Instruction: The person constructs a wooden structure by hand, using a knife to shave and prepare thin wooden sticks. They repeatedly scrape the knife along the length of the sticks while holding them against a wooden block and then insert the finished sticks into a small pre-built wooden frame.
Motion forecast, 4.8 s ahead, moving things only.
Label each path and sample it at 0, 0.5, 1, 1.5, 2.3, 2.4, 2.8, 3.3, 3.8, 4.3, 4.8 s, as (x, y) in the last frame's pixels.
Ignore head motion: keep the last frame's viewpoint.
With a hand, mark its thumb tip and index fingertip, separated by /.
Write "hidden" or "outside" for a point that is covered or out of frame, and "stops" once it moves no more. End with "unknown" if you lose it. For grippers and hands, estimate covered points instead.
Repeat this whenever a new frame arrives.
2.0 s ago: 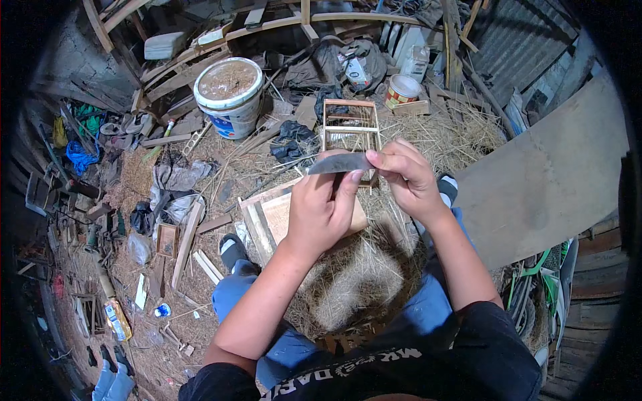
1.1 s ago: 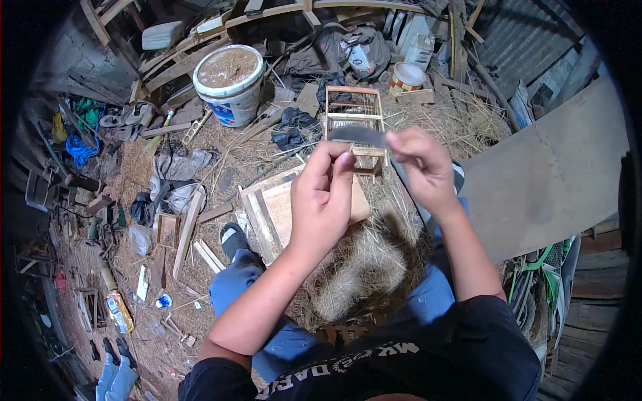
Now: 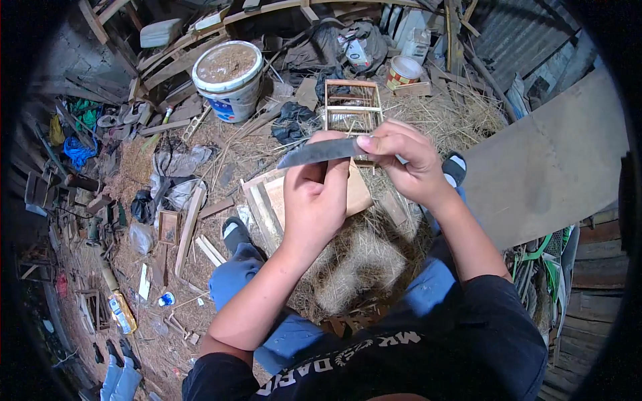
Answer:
black-handled knife: (341, 148) (358, 116) (362, 92) (369, 86) (359, 108) (364, 111) (335, 156) (336, 157) (354, 139) (359, 125) (345, 142)
thin wooden stick: hidden (339, 138) (339, 140) (341, 140) (338, 149) (334, 150) (339, 148) (345, 145) (347, 143) (350, 140) (341, 138)
left hand: (347, 154)/(351, 150) (336, 149)/(342, 146) (335, 151)/(342, 150) (335, 155)/(341, 154) (333, 155)/(343, 164) (331, 154)/(341, 164) (334, 158)/(344, 167) (342, 159)/(348, 165) (353, 151)/(361, 163) (348, 148)/(353, 158) (345, 149)/(350, 143)
right hand: (370, 156)/(361, 144) (380, 138)/(377, 129) (387, 122)/(383, 112) (386, 117)/(381, 107) (384, 128)/(377, 118) (387, 138)/(380, 128) (370, 164)/(359, 155) (368, 168)/(357, 157) (386, 153)/(379, 143) (387, 143)/(381, 132) (381, 160)/(373, 149)

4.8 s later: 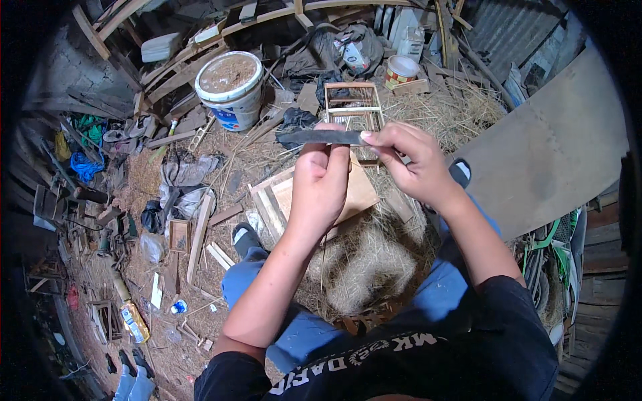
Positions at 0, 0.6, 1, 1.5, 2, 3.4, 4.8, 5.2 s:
black-handled knife: (343, 137) (338, 134) (343, 122) (331, 140) (338, 137) (400, 51) (403, 96) (419, 91)
thin wooden stick: (339, 133) (329, 132) (323, 132) hidden hidden (365, 89) (358, 151) (356, 145)
left hand: (343, 143)/(348, 138) (331, 149)/(341, 151) (322, 141)/(330, 143) (330, 138)/(341, 144) (337, 148)/(346, 150) (342, 108)/(341, 119) (291, 187)/(288, 191) (304, 188)/(304, 188)
right hand: (378, 152)/(370, 141) (372, 147)/(363, 137) (369, 133)/(361, 121) (365, 149)/(356, 140) (369, 149)/(363, 140) (391, 64)/(391, 69) (398, 110)/(402, 114) (402, 105)/(407, 110)

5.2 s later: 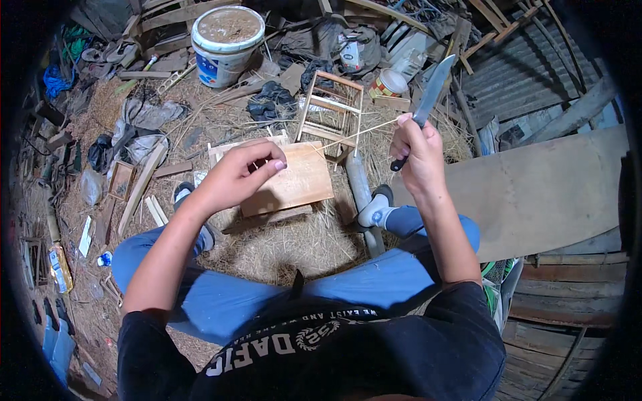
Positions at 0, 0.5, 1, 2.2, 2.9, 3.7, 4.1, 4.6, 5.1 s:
black-handled knife: (422, 112) (427, 117) (421, 120) (339, 175) (327, 184) (303, 199) (301, 200) (312, 193) (282, 206)
thin wooden stick: (346, 138) (333, 139) (319, 142) (286, 198) (281, 197) (281, 199) (282, 199) (279, 199) (286, 197)
left hand: (280, 163)/(278, 163) (262, 162)/(257, 165) (245, 161)/(241, 166) (243, 208)/(236, 210) (243, 206)/(237, 209) (244, 210)/(239, 212) stops
right hand: (402, 119)/(404, 125) (408, 123)/(412, 131) (404, 124)/(409, 133) (328, 185)/(328, 186) (327, 191)/(327, 194) (306, 205)/(308, 213) (304, 206)/(304, 216) (307, 201)/(306, 211) (283, 212)/(284, 221)

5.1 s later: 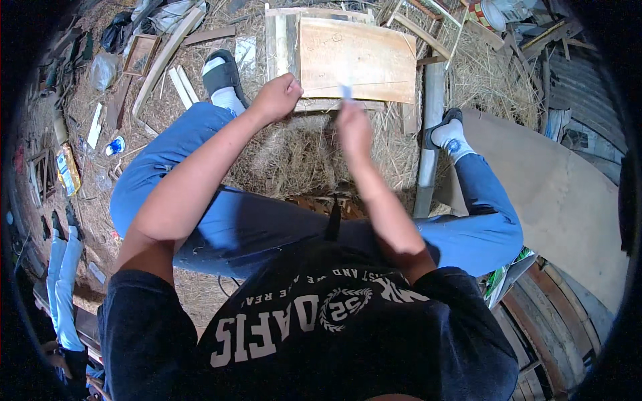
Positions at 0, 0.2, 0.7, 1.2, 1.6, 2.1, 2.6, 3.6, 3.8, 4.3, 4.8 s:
black-handled knife: (347, 94) (369, 92) (383, 89) (376, 86) (389, 86) (379, 91) (373, 91) (356, 92) (367, 92) (343, 91) (360, 86)
right hand: (348, 102)/(344, 112) (365, 98)/(361, 110) (375, 95)/(369, 109) (373, 93)/(371, 103) (388, 94)/(384, 106) (374, 98)/(369, 109) (373, 99)/(369, 111) (358, 101)/(354, 113) (357, 101)/(352, 114) (346, 99)/(343, 114) (355, 94)/(352, 109)

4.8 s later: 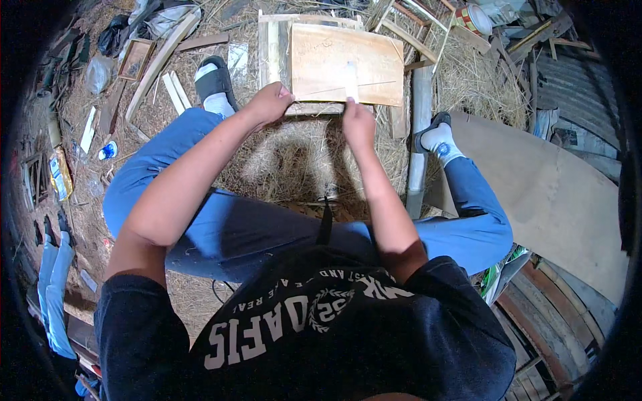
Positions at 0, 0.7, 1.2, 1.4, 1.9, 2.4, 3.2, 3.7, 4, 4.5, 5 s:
black-handled knife: (352, 91) (318, 96) (340, 94) (387, 96) (464, 63) (566, 113) (587, 90) (584, 95) (576, 98) (587, 115) (581, 109)
thin wooden stick: (344, 88) (348, 88) (347, 88) (346, 88) (407, 49) (523, 65) (559, 61) (548, 71) (535, 73) (538, 86) (534, 86)
left hand: (294, 96)/(287, 101) (296, 96)/(290, 100) (296, 96)/(290, 100) (295, 95)/(289, 100) (348, 36)/(347, 40) (463, 65)/(455, 68) (485, 59)/(475, 59) (483, 74)/(474, 71) (478, 73)/(468, 73) (455, 84)/(447, 82) (453, 86)/(443, 79)
right hand: (348, 99)/(344, 114) (324, 104)/(323, 118) (340, 102)/(337, 115) (387, 101)/(382, 113) (455, 58)/(436, 56) (561, 94)/(553, 93) (579, 68)/(572, 66) (572, 77)/(566, 78) (564, 79)/(559, 82) (579, 97)/(572, 95) (571, 94)/(565, 96)

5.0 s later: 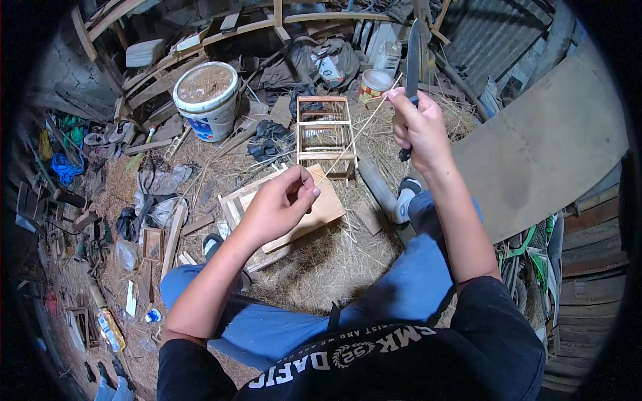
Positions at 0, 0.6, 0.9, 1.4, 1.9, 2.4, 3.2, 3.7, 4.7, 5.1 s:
black-handled knife: (411, 88) (365, 110) (386, 100) (493, 180) (484, 232) (460, 235) (440, 245) (439, 248) (448, 252) (454, 232)
thin wooden stick: (361, 131) (328, 142) (330, 133) (445, 193) (457, 223) (455, 228) (463, 224) (439, 238) (421, 256) hidden
left hand: (315, 193)/(308, 194) (302, 178)/(302, 181) (299, 164)/(297, 168) (400, 215)/(394, 217) (421, 238)/(415, 241) (418, 241)/(412, 244) (423, 243)/(416, 244) (399, 260)/(391, 262) (380, 275)/(374, 276) (291, 229)/(285, 236)
right hand: (391, 94)/(393, 100) (346, 120)/(352, 124) (364, 108)/(368, 114) (476, 182)/(476, 186) (482, 243)/(483, 227) (464, 264)/(469, 243) (450, 274)/(451, 254) (448, 272)/(448, 256) (453, 274)/(454, 261) (460, 255)/(461, 240)

